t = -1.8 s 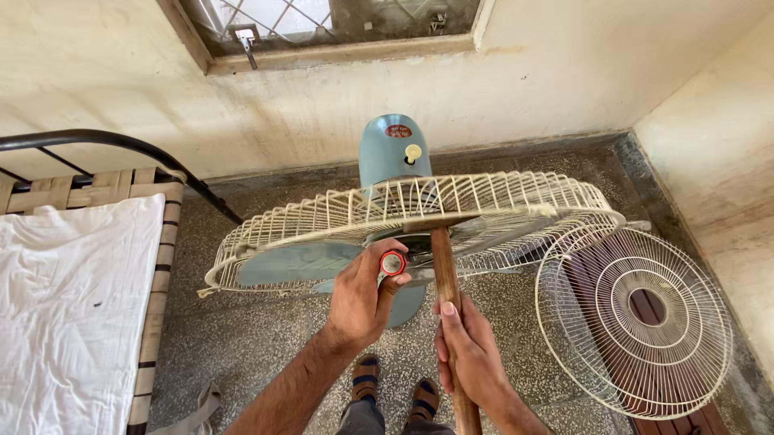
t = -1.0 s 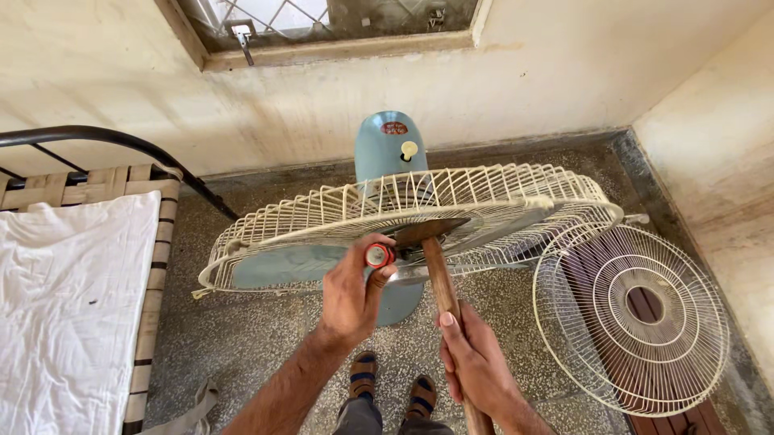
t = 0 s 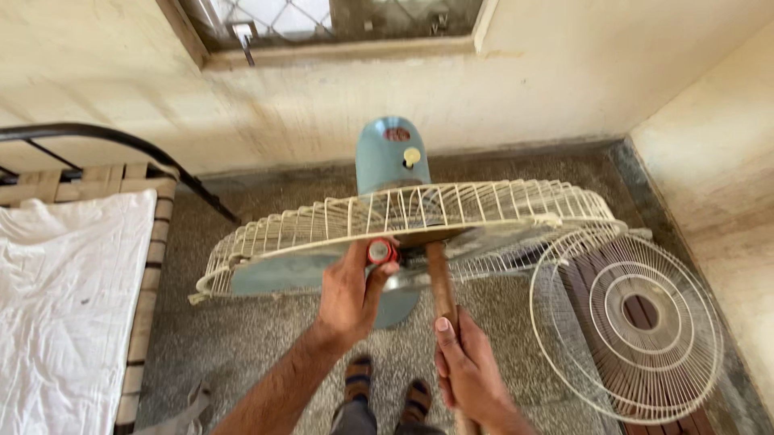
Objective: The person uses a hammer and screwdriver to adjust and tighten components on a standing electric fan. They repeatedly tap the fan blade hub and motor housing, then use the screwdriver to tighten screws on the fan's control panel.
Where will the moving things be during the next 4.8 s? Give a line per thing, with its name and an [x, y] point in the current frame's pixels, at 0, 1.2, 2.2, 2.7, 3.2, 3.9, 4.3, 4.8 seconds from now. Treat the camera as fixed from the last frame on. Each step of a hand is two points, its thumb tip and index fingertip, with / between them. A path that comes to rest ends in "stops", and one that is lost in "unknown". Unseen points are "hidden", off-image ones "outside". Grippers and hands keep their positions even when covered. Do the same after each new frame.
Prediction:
wooden-handled hammer: [443, 298] [451, 310] [438, 300] [440, 299] [444, 298] [485, 324] [483, 313] [469, 301]
red and black screwdriver: [382, 253] [382, 261] [397, 266] [408, 274] [405, 272] [304, 318] [352, 309] [356, 310]
left hand: [394, 261]/[387, 242] [395, 266]/[384, 240] [413, 274]/[404, 249] [420, 286]/[410, 256] [416, 282]/[408, 255] [330, 323]/[314, 299] [377, 302]/[369, 306] [391, 299]/[382, 299]
right hand: [444, 327]/[434, 339] [448, 330]/[437, 340] [439, 319]/[431, 333] [442, 320]/[433, 335] [445, 320]/[444, 337] [461, 347]/[466, 349] [457, 305]/[455, 296] [450, 283]/[455, 282]

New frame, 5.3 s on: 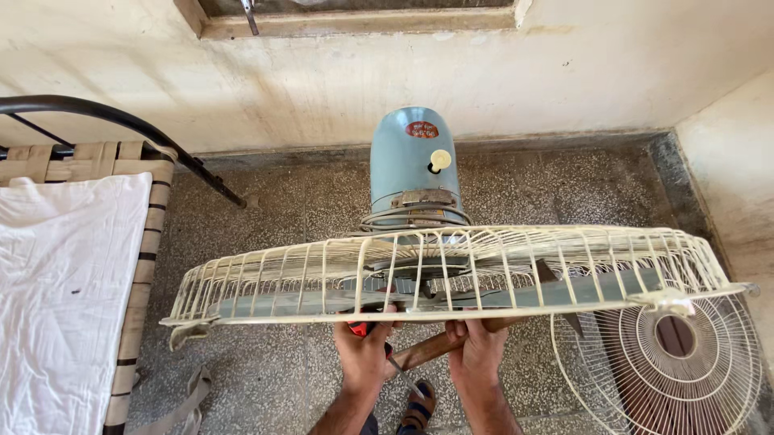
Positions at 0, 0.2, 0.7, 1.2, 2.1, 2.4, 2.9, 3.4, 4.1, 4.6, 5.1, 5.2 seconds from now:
wooden-handled hammer: [486, 327] [466, 334] [465, 345] [464, 337] [497, 334] [481, 339] [456, 347] [497, 339] [513, 369] [520, 334] [457, 343] [461, 343]
red and black screwdriver: [363, 327] [361, 326] [363, 330] [362, 320] hidden hidden [360, 345] [369, 337] [365, 371] [320, 357] [314, 348] [313, 344]
blue pedestal fan: [416, 236] [414, 237] [416, 249] [411, 242] [416, 242] [420, 245] [422, 253] [419, 248] [419, 233] [416, 236] [418, 252] [419, 253]
left hand: [392, 311]/[387, 305] [385, 310]/[374, 299] [387, 316]/[373, 309] [382, 311]/[380, 298] [366, 327]/[381, 311] [379, 328]/[372, 310] [385, 335]/[361, 310] [393, 324]/[385, 315] [381, 341]/[366, 324] [323, 323]/[315, 311] stops
right hand: [464, 303]/[474, 301] [463, 308]/[479, 300] [462, 323]/[462, 331] [462, 307]/[468, 306] [446, 329]/[450, 325] [479, 329]/[475, 320] [459, 334]/[463, 333] [482, 324]/[483, 322] [479, 342]/[477, 328] [511, 302]/[523, 283] [502, 317]/[512, 300] [501, 319]/[511, 302]

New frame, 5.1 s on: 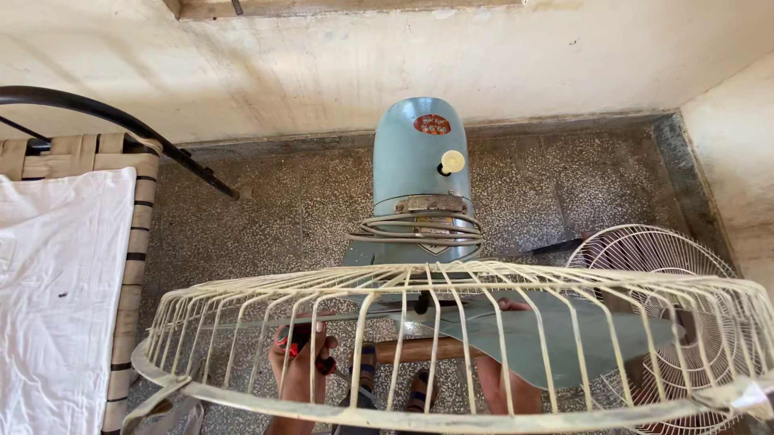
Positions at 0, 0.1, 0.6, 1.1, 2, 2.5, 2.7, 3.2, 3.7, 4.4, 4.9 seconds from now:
wooden-handled hammer: [466, 348] [470, 348] [472, 346] [468, 347] [480, 346] [549, 354] [532, 362] [355, 391] [94, 426] [18, 352] [17, 356]
red and black screwdriver: [314, 358] [314, 354] [306, 354] [305, 352] [312, 349] [302, 366] [283, 411] outside outside [6, 418] [35, 406]
blue pedestal fan: [423, 254] [424, 254] [426, 254] [427, 253] [430, 255] [418, 210] stops
left hand: [320, 323]/[316, 323] [323, 326]/[318, 320] [324, 330]/[320, 318] [324, 328]/[322, 323] [327, 327]/[323, 319] [302, 329]/[285, 318] [257, 360]/[251, 351] outside outside outside [33, 403]/[15, 423]
right hand: [513, 319]/[523, 301] [512, 321]/[522, 303] [508, 316]/[517, 302] [507, 315]/[513, 303] [506, 313]/[511, 308] [517, 340]/[517, 330] [493, 360]/[488, 353] [342, 434]/[340, 407] outside/[82, 420] [33, 368]/[18, 348] [34, 371]/[11, 347]

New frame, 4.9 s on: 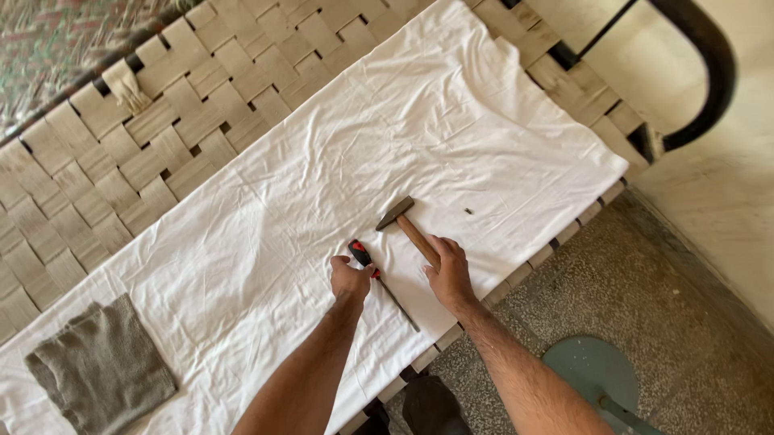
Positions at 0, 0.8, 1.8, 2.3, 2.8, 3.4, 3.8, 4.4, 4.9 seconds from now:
wooden-handled hammer: [415, 237] [430, 288] stops
red and black screwdriver: [373, 269] [373, 305] stops
left hand: [373, 266]/[347, 261] [502, 303]/[475, 250] outside outside outside outside outside outside outside
right hand: [424, 270]/[431, 236] outside unknown

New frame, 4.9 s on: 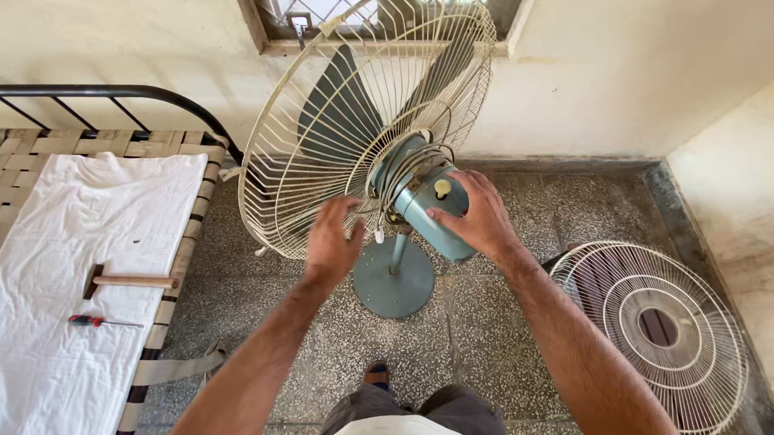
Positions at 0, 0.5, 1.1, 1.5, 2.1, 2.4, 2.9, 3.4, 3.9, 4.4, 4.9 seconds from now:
blue pedestal fan: [405, 175] [414, 162] [416, 171] stops
grey power cord with white plug: [405, 173] [401, 183] [435, 191] [449, 238] [482, 283] [432, 271] [397, 281] [415, 244] [454, 237] [408, 277] [371, 258]
left hand: [364, 218]/[360, 202] [375, 226]/[371, 223] [442, 241]/[444, 235] [417, 268]/[419, 263] [472, 309]/[467, 310] [381, 340]/[391, 339] [403, 332]/[399, 332] [423, 279]/[422, 277] [413, 275]/[411, 273] [362, 286]/[360, 281] [374, 329]/[355, 293]
right hand: [431, 216]/[451, 174] [435, 222]/[443, 172] [476, 140]/[463, 156] [467, 184]/[466, 175] [488, 236]/[490, 237] [436, 273]/[431, 271] [386, 265]/[372, 258] [394, 181]/[389, 200] [482, 157]/[479, 171] [438, 289]/[433, 288] [365, 272]/[366, 273]

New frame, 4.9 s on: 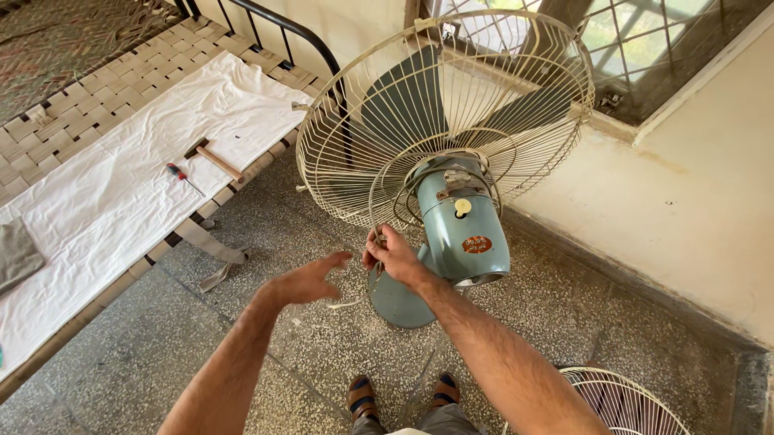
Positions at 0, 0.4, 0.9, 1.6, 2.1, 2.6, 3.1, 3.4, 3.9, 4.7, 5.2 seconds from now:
grey power cord with white plug: [375, 230] [398, 193] [441, 258] [374, 281] [437, 230] [472, 240] [460, 262] [421, 276] [382, 261] [375, 267] [374, 264]
left hand: [345, 288]/[351, 253] [378, 205]/[389, 207] [373, 239]/[383, 235] [327, 241]/[335, 237] [336, 259]/[340, 258] [438, 246]/[433, 241] [388, 258]/[389, 256] [365, 251]/[373, 249] [311, 251]/[322, 258] [337, 171]/[323, 145] [352, 174]/[353, 153]
right hand: [367, 241]/[368, 243] [383, 251]/[388, 216] [541, 233]/[535, 231] [390, 294]/[385, 291] [465, 188]/[461, 191] [475, 221]/[460, 220] [541, 247]/[535, 251] [481, 306]/[480, 308] [386, 280]/[385, 280] [386, 282]/[382, 281] [390, 286]/[384, 295]

